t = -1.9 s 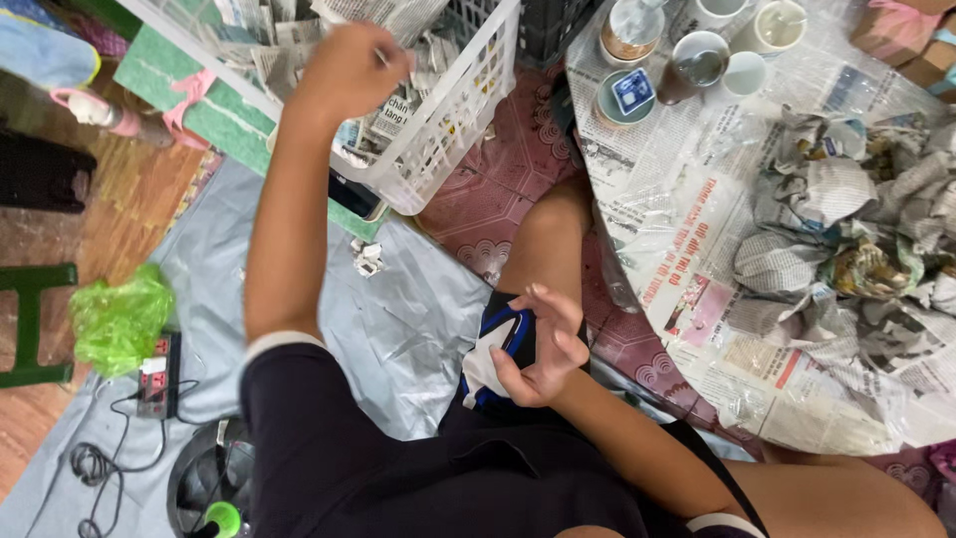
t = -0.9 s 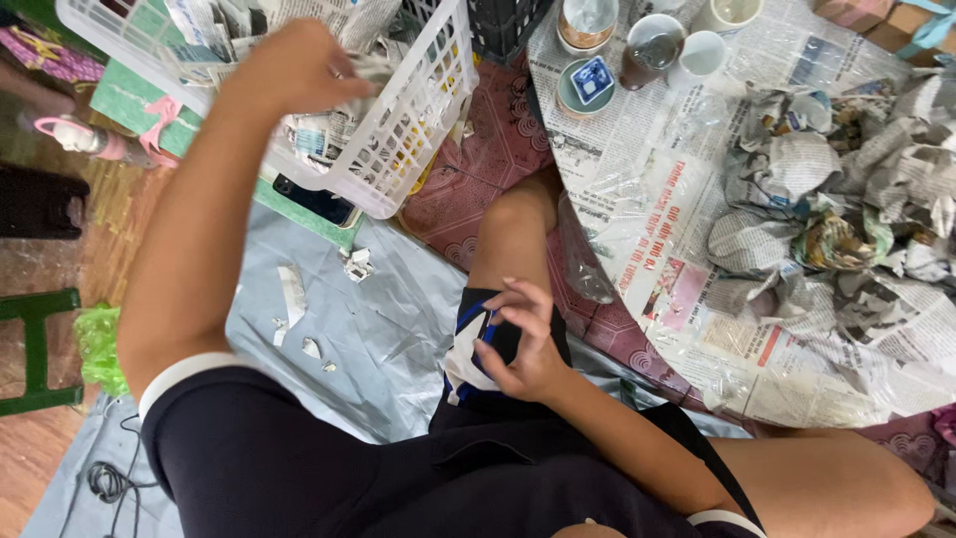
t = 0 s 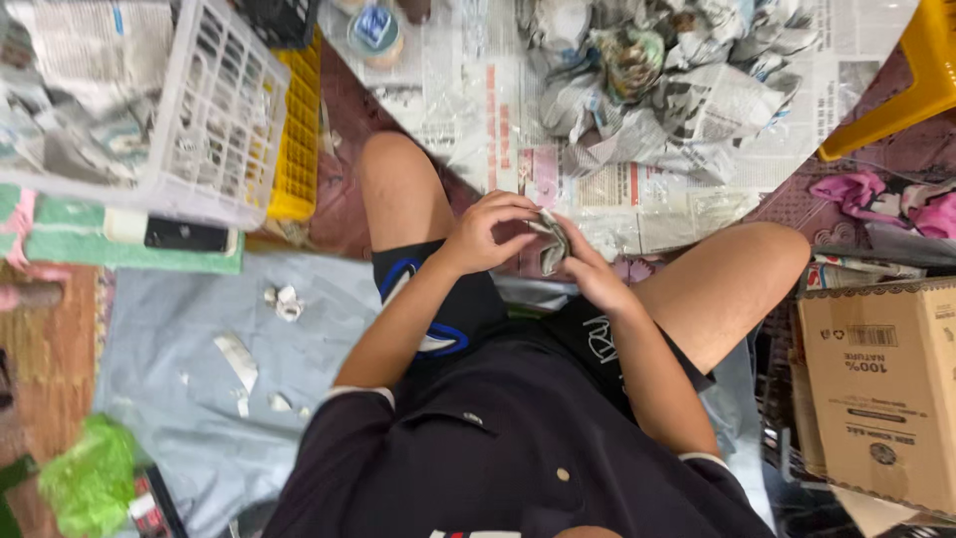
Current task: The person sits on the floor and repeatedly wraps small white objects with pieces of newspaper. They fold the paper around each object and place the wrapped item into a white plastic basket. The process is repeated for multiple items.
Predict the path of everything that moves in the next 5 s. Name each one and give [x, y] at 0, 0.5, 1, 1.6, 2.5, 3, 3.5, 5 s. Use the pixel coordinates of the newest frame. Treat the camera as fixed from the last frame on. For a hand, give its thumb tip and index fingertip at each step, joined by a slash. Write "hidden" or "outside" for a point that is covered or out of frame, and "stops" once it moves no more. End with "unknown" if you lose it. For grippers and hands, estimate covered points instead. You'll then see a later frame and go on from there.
large newspaper sheet: [550, 239] [534, 229] [547, 206] [523, 190] [516, 209] [482, 180] [404, 225] [396, 234]
left hand: [531, 236]/[533, 217] [525, 212]/[519, 184] [502, 202]/[489, 197] [521, 203]/[500, 197] [524, 234]/[487, 221] [416, 215]/[406, 212] [379, 261]/[333, 241] [345, 210]/[343, 206]
right hand: [559, 266]/[552, 216] [546, 249]/[542, 223] [593, 207]/[581, 185] [523, 256]/[570, 237] [538, 230]/[545, 217] [574, 221]/[585, 211] [510, 238]/[504, 234] [469, 173]/[466, 174]

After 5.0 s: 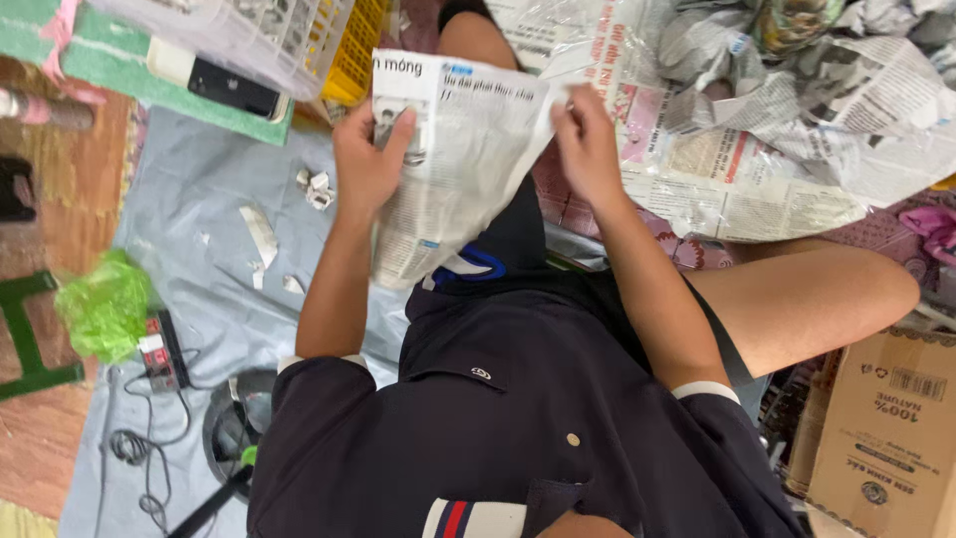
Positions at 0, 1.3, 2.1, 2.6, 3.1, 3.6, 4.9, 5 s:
large newspaper sheet: [456, 157] [497, 133] [509, 111] [502, 129] [481, 207] [483, 224] [474, 204] [475, 202]
small white ceramic cup: hidden hidden outside outside [488, 95] [484, 125] stops
left hand: [408, 114]/[407, 110] [530, 181]/[542, 104] [537, 144]/[542, 105] [521, 160]/[538, 120] [507, 220]/[521, 189] [466, 163]/[452, 150] [485, 156]/[473, 101] [483, 151]/[475, 96]
right hand: [556, 108]/[551, 107] [563, 45]/outside outside outside [514, 121]/[499, 46] [496, 157]/[495, 104] [497, 161]/[508, 99] [495, 157]/[512, 86]

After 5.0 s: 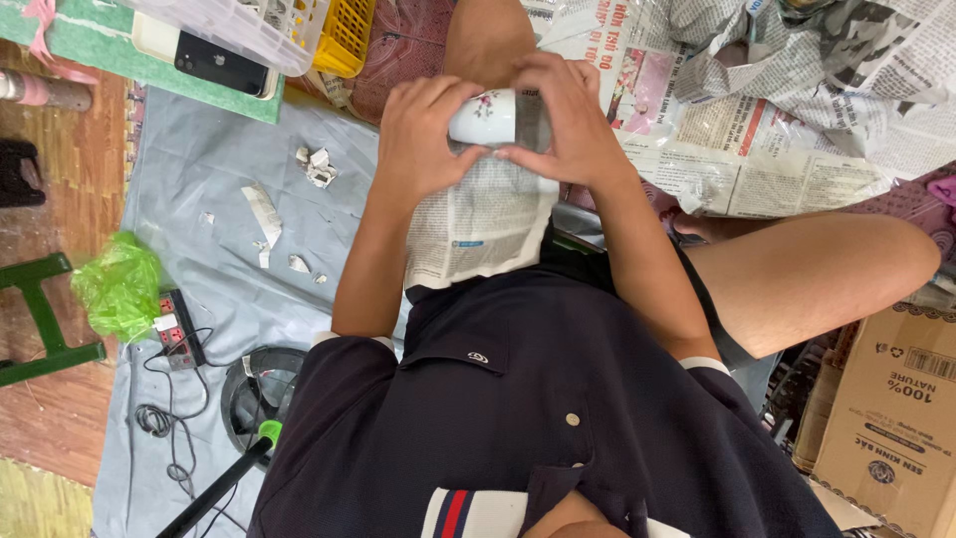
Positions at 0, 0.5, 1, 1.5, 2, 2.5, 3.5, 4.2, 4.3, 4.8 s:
large newspaper sheet: [478, 206] [474, 195] [476, 194] [470, 191] [471, 185] [471, 183] [495, 138] [506, 118] [512, 118] [503, 145]
small white ceramic cup: [484, 118] [479, 115] [481, 132] [489, 155] hidden hidden hidden hidden hidden hidden
left hand: [486, 152]/[477, 93] [483, 142]/[471, 96] [476, 135]/[459, 119] [478, 167]/[472, 98] [476, 165]/[463, 115] [482, 168]/[457, 116] [484, 128]/[444, 89] [507, 150]/[478, 84] [501, 158]/[481, 80] [493, 157]/[477, 96]
right hand: [499, 159]/[517, 83] [504, 142]/[500, 86] [505, 154]/[493, 106] [498, 154]/[494, 132] [495, 162]/[470, 95] [498, 168]/[466, 100] [534, 143]/[530, 125] [508, 156]/[509, 155] [509, 156]/[505, 148] [518, 159]/[508, 140]

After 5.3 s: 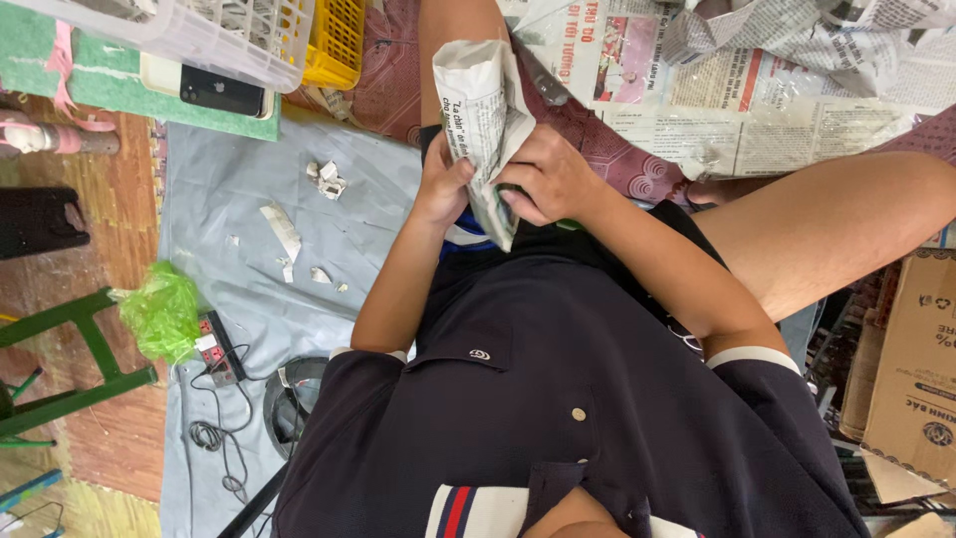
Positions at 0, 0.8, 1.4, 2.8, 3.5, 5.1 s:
large newspaper sheet: [481, 131] [511, 153] [504, 162] [535, 113] outside outside
left hand: [466, 164]/[480, 116] [519, 180]/[513, 130] [504, 171]/[509, 127] [547, 113]/[533, 74] outside unknown
right hand: [504, 194]/[501, 173] [515, 213]/[504, 122] [509, 220]/[508, 136] [537, 154]/[569, 107] [620, 128]/[640, 72] [351, 150]/[315, 88]

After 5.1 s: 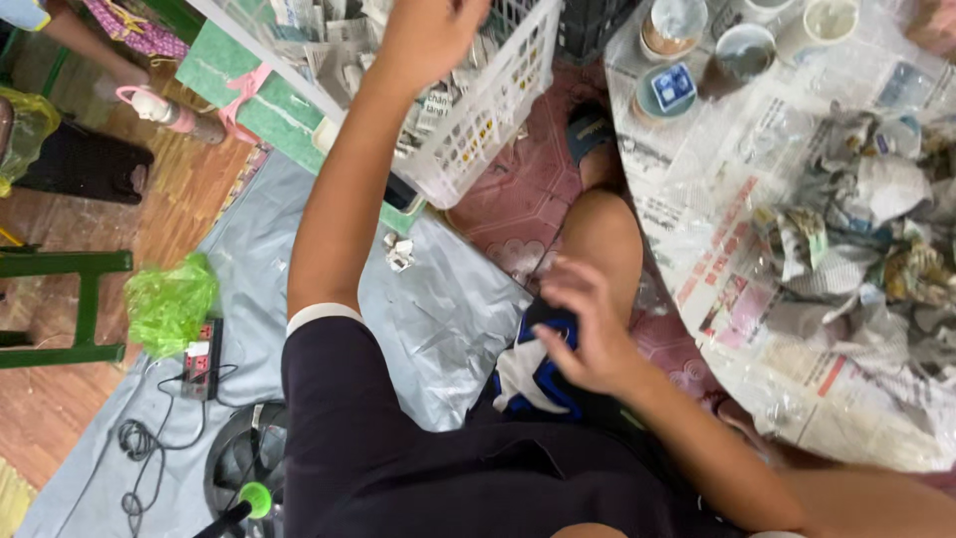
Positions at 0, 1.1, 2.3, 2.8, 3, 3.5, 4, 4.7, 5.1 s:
folded newspaper piece with blue label: hidden [588, 188] [750, 360] [689, 360] [483, 179] hidden hidden hidden hidden
newspaper piece with green photo: hidden hidden hidden hidden hidden hidden hidden outside [756, 358]
right hand: [539, 329]/[554, 289] [612, 359]/[647, 315] [790, 379]/[760, 375] [731, 413]/[755, 389] [649, 402]/[673, 374] [521, 375]/[522, 340] [512, 356]/[510, 320] [553, 350]/[557, 316] [734, 382]/[786, 341]

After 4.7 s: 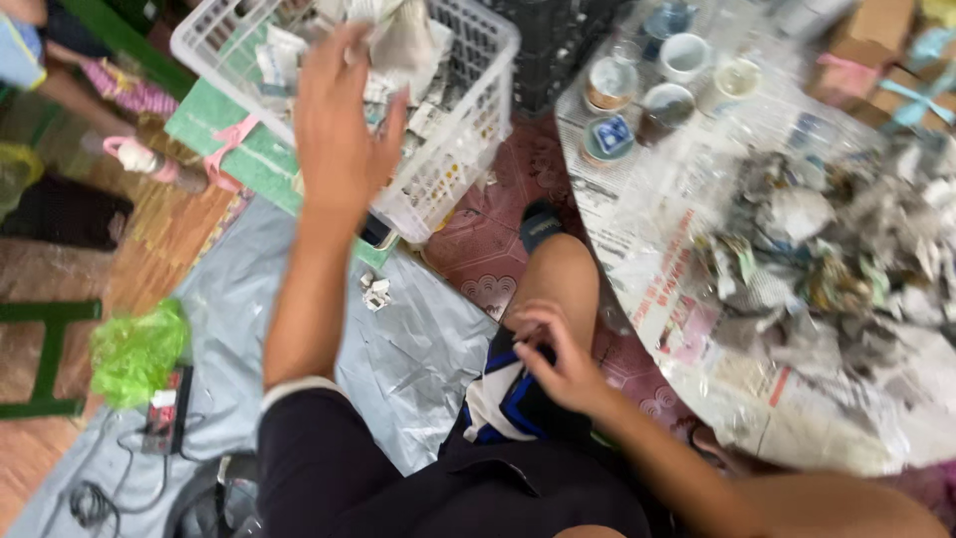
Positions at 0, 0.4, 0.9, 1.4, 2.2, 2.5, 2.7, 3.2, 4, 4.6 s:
newspaper piece with green photo: [397, 42] [698, 341] [734, 360] [748, 340] [680, 385] [682, 394] [657, 378] [599, 347] [583, 319] [574, 319]
left hand: [416, 116]/[387, 69] [654, 358]/[655, 344] [704, 380]/[709, 377] [693, 353]/[695, 323] [688, 365]/[698, 351] [694, 358]/[690, 347] [670, 334]/[669, 322] [614, 316]/[609, 295] [618, 372]/[619, 310] [610, 362]/[613, 315]
right hand: [520, 349]/[520, 315] [684, 367]/[723, 326] [724, 375]/[726, 358] [755, 374]/[762, 366] [670, 410]/[713, 354] [665, 417]/[692, 360] [655, 401]/[666, 365] [610, 368]/[619, 350] [639, 265]/[639, 254] unknown

